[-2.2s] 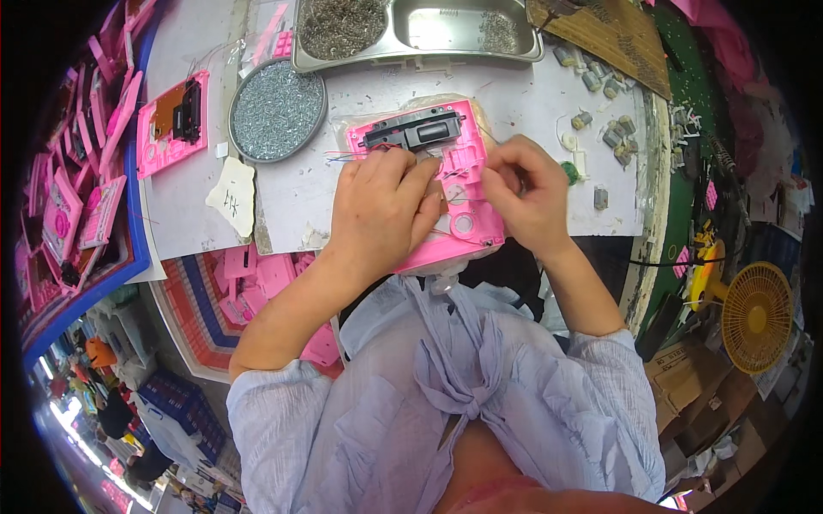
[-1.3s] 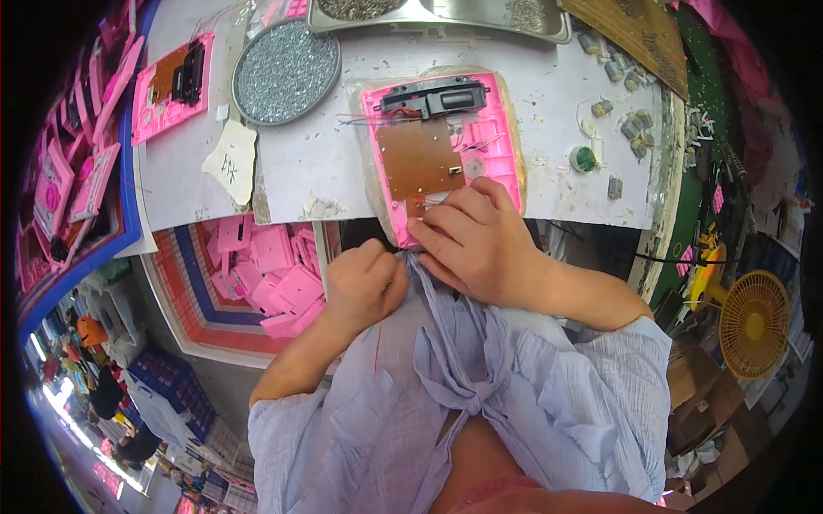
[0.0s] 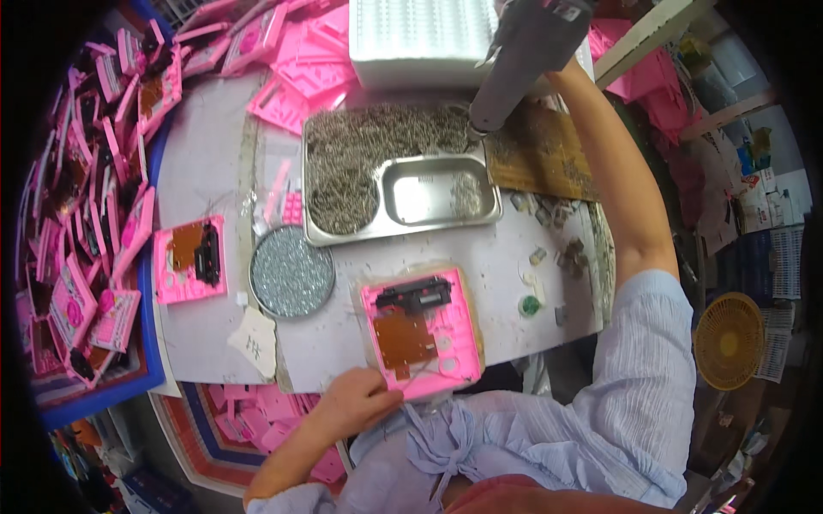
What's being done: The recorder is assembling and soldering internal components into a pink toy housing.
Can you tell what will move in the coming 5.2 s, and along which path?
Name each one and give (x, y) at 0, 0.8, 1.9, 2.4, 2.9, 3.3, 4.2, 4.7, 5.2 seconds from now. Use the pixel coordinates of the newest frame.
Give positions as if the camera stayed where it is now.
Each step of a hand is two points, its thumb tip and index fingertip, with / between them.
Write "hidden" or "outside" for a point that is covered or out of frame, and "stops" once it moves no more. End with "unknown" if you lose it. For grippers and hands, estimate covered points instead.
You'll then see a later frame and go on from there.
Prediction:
translucent white plastic part: hidden hidden hidden hidden hidden (511, 340) (505, 341) (458, 340) (452, 341)
left hand: (397, 405)/(396, 398) (399, 408)/(397, 399) (395, 403)/(393, 393) (391, 405)/(391, 394) (415, 182)/(412, 175) (435, 310)/(441, 280) (449, 324)/(444, 312) (418, 342)/(420, 338) (422, 339)/(422, 334)
right hand: (505, 24)/(506, 17) (588, 104)/(579, 86) (455, 368)/(449, 356) (549, 283)/(556, 277) (557, 279)/(559, 269) (518, 349)/(520, 326) (505, 356)/(507, 331) (475, 346)/(468, 331) (462, 348)/(461, 334)

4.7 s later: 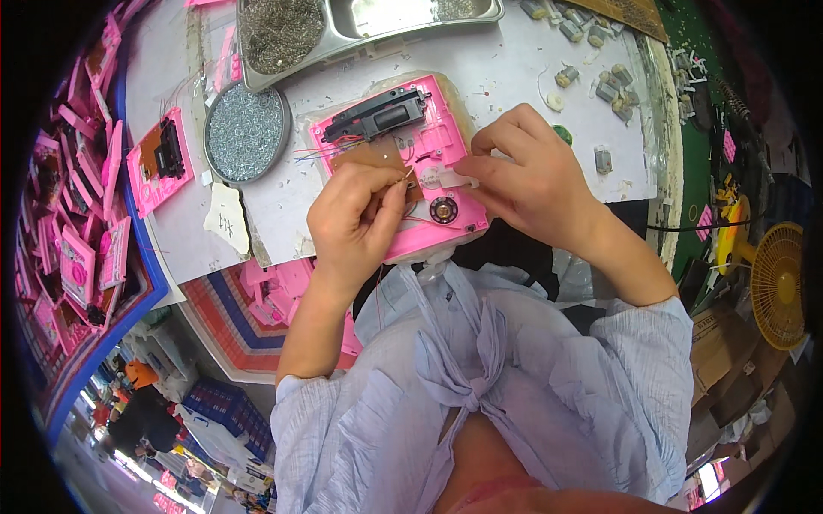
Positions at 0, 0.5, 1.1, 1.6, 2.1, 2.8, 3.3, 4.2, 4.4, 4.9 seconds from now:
small silver motor: hidden hidden (563, 80) (494, 163) (591, 146) (586, 159) (616, 156) (572, 143) (573, 143) (580, 144)
left hand: (398, 184)/(397, 178) (403, 180)/(400, 173) (399, 180)/(397, 167) (499, 180)/(485, 160) outside outside outside outside outside outside
right hand: (479, 189)/(460, 165) (461, 191)/(454, 172) (568, 88)/(540, 53) (526, 188)/(527, 167) (591, 177)/(570, 112) (587, 186)/(572, 132) (611, 180)/(609, 131) (576, 162)/(571, 122) (576, 162)/(572, 122) (582, 164)/(578, 123)

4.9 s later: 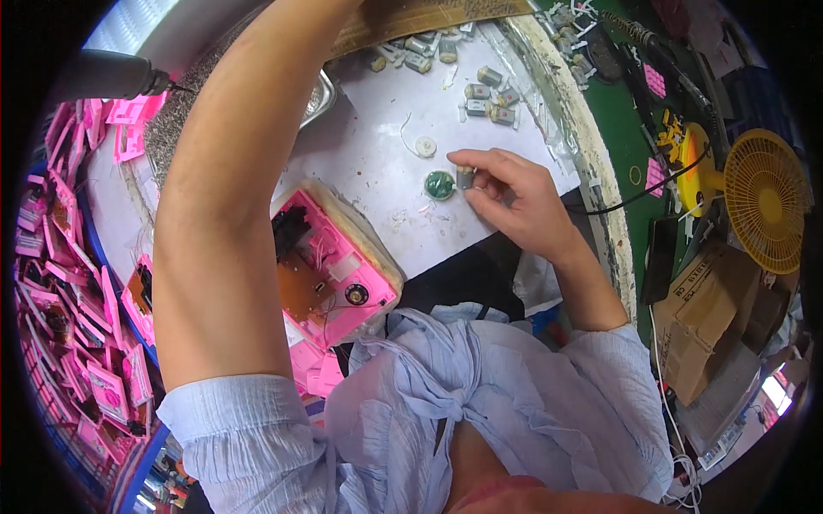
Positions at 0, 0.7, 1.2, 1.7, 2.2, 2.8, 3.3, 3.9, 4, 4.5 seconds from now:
small silver motor: (464, 177) (443, 178) (417, 230) (357, 287) (367, 298) (354, 306) (388, 260) (337, 231) (339, 229) hidden
left hand: outside outside (362, 309)/(357, 298) (356, 314)/(330, 294) (354, 317)/(337, 315) (345, 318)/(333, 319) (337, 255)/(326, 244) (306, 289)/(284, 276) (285, 280)/(267, 273) (301, 291)/(290, 291)
right hand: (475, 195)/(453, 158) (464, 186)/(440, 160) (421, 264)/(392, 217) (365, 316)/(332, 276) (365, 306)/(332, 263) (373, 318)/(345, 322) (397, 269)/(376, 261) (349, 233)/(327, 221) (349, 231)/(330, 220) (297, 269)/(287, 266)

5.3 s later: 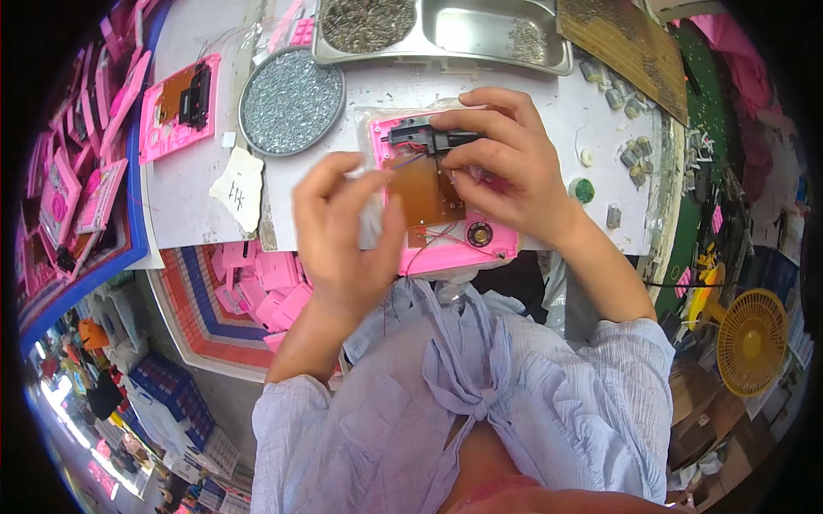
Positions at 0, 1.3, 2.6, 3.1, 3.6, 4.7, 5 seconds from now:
black soldering iron: hidden (732, 241) (577, 224) (577, 224) (576, 229) (623, 205) (611, 207)
left hand: (386, 188)/(385, 159) (467, 168)/(465, 161) (468, 171)/(469, 161) (469, 171)/(468, 162) (468, 172)/(469, 161) (463, 171)/(468, 158) (470, 179)/(471, 167)
right hand: (459, 173)/(455, 160) (728, 294)/(730, 277) (602, 249)/(597, 229) (592, 253)/(597, 232) (587, 253)/(592, 234) (629, 259)/(626, 199) (614, 260)/(614, 203)

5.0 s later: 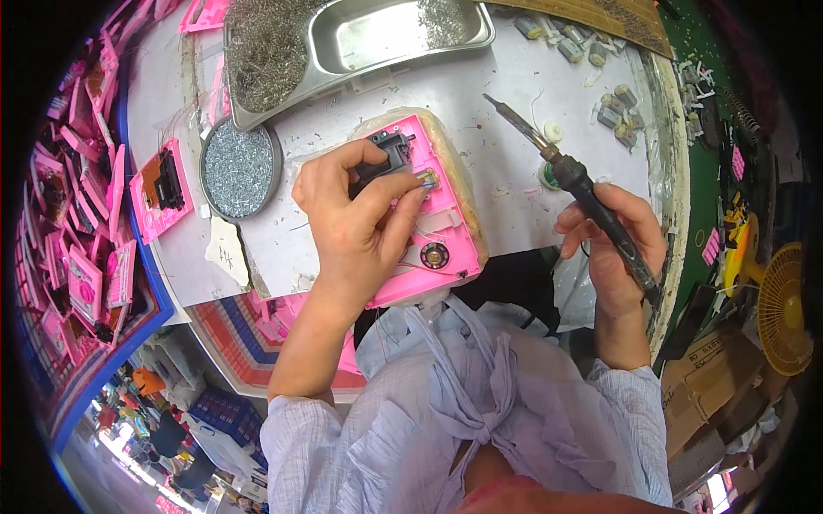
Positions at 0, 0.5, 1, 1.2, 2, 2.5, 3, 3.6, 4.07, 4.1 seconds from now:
black soldering iron: (583, 193) (545, 237) (537, 233) (535, 233) (558, 234) (561, 232) (541, 217) (517, 212) stops
left hand: (416, 196)/(410, 185) (418, 199)/(413, 185) (420, 200)/(418, 187) (419, 198)/(418, 187) (420, 196)/(414, 189) (353, 218)/(324, 187) (329, 219)/(316, 212) (342, 216)/(322, 228) (333, 198)/(312, 203) (332, 194)/(312, 198)
right hand: (592, 261)/(590, 185) (542, 259)/(550, 233) (535, 256)/(544, 228) (533, 255)/(541, 227) (553, 256)/(565, 230) (558, 254)/(569, 228) (544, 248)/(556, 213) (523, 240)/(531, 206) stops

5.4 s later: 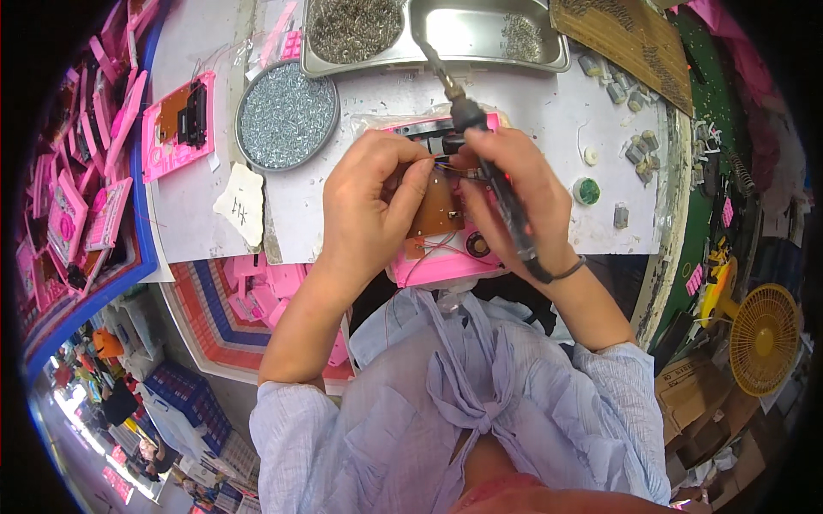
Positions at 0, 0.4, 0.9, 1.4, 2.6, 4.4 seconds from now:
black soldering iron: (481, 148) (483, 168) (482, 127) (474, 129) (543, 226) (537, 213)
left hand: (426, 165)/(422, 160) (433, 173)/(425, 169) (415, 183)/(409, 175) (431, 175)/(424, 166) stops
right hand: (465, 181)/(464, 135) (469, 209)/(472, 165) (459, 160)/(461, 111) (465, 159)/(456, 110) (533, 231)/(546, 212) (532, 221)/(532, 202)

